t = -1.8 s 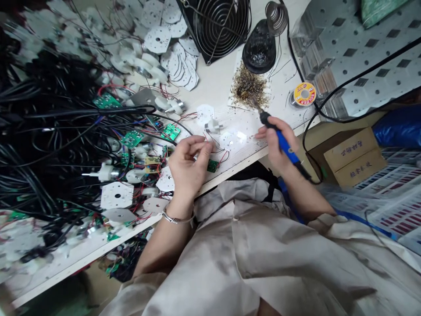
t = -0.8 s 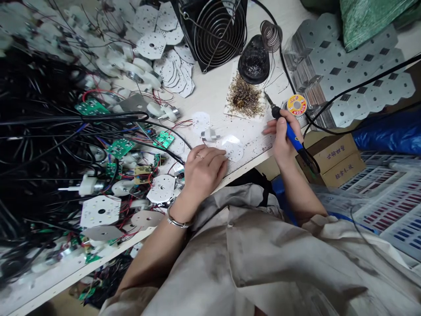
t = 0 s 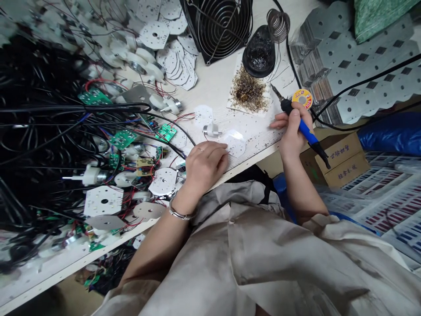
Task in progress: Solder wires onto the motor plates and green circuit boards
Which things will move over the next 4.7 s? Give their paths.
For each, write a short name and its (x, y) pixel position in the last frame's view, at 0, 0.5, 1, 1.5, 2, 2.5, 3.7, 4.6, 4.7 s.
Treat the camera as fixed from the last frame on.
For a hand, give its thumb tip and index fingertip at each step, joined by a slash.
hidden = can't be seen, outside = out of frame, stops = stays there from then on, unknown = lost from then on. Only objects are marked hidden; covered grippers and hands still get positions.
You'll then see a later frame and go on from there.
blue soldering iron: (299, 124) (297, 122) (295, 150) (287, 152) (286, 152) (287, 152) (255, 150) stops
left hand: (225, 154)/(228, 154) (225, 153)/(228, 155) (225, 154)/(228, 156) (226, 156)/(228, 158) (225, 156)/(227, 159) (225, 156)/(227, 159) (176, 96)/(178, 96) outside unknown
right hand: (295, 111)/(291, 104) (293, 109)/(289, 104) (287, 138)/(273, 143) (274, 142)/(264, 150) (272, 142)/(262, 149) (274, 143)/(264, 150) (246, 154)/(247, 140) stops

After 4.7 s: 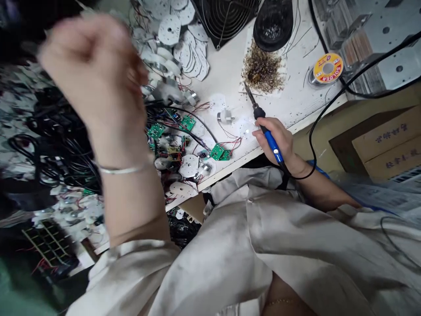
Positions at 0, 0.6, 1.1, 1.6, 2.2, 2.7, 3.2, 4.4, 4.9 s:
blue soldering iron: (266, 131) (275, 132) (307, 138) (308, 136) (273, 131) (270, 134) (266, 136) (278, 134) (303, 130)
right hand: (258, 137)/(255, 120) (268, 135)/(265, 121) (292, 127)/(280, 135) (294, 123)/(283, 135) (266, 140)/(264, 120) (262, 140)/(260, 123) (259, 142)/(255, 127) (269, 136)/(265, 126) (284, 119)/(276, 130)

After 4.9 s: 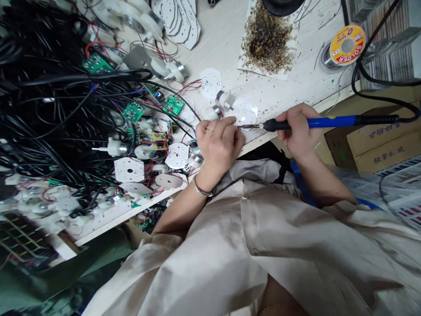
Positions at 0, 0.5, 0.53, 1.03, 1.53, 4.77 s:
left hand: (235, 130)/(237, 133) (235, 130)/(237, 133) (235, 130)/(237, 133) (235, 130)/(237, 133) (235, 130)/(237, 133) outside

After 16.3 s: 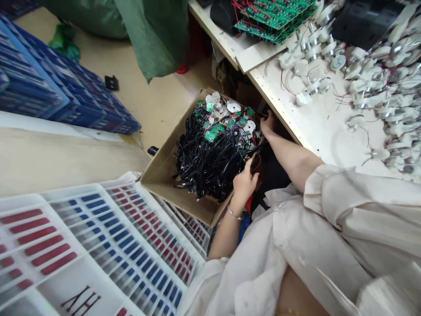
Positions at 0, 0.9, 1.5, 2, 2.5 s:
open cardboard box: (201, 162) (210, 161) (217, 160) (217, 163) (226, 165)
small silver motor with white gearbox: hidden hidden (210, 172) (214, 195) (264, 129)
left hand: (255, 173)/(252, 160) (247, 164)/(245, 161) (211, 154)/(204, 164) (201, 176)/(200, 176) (265, 121)/(256, 108)

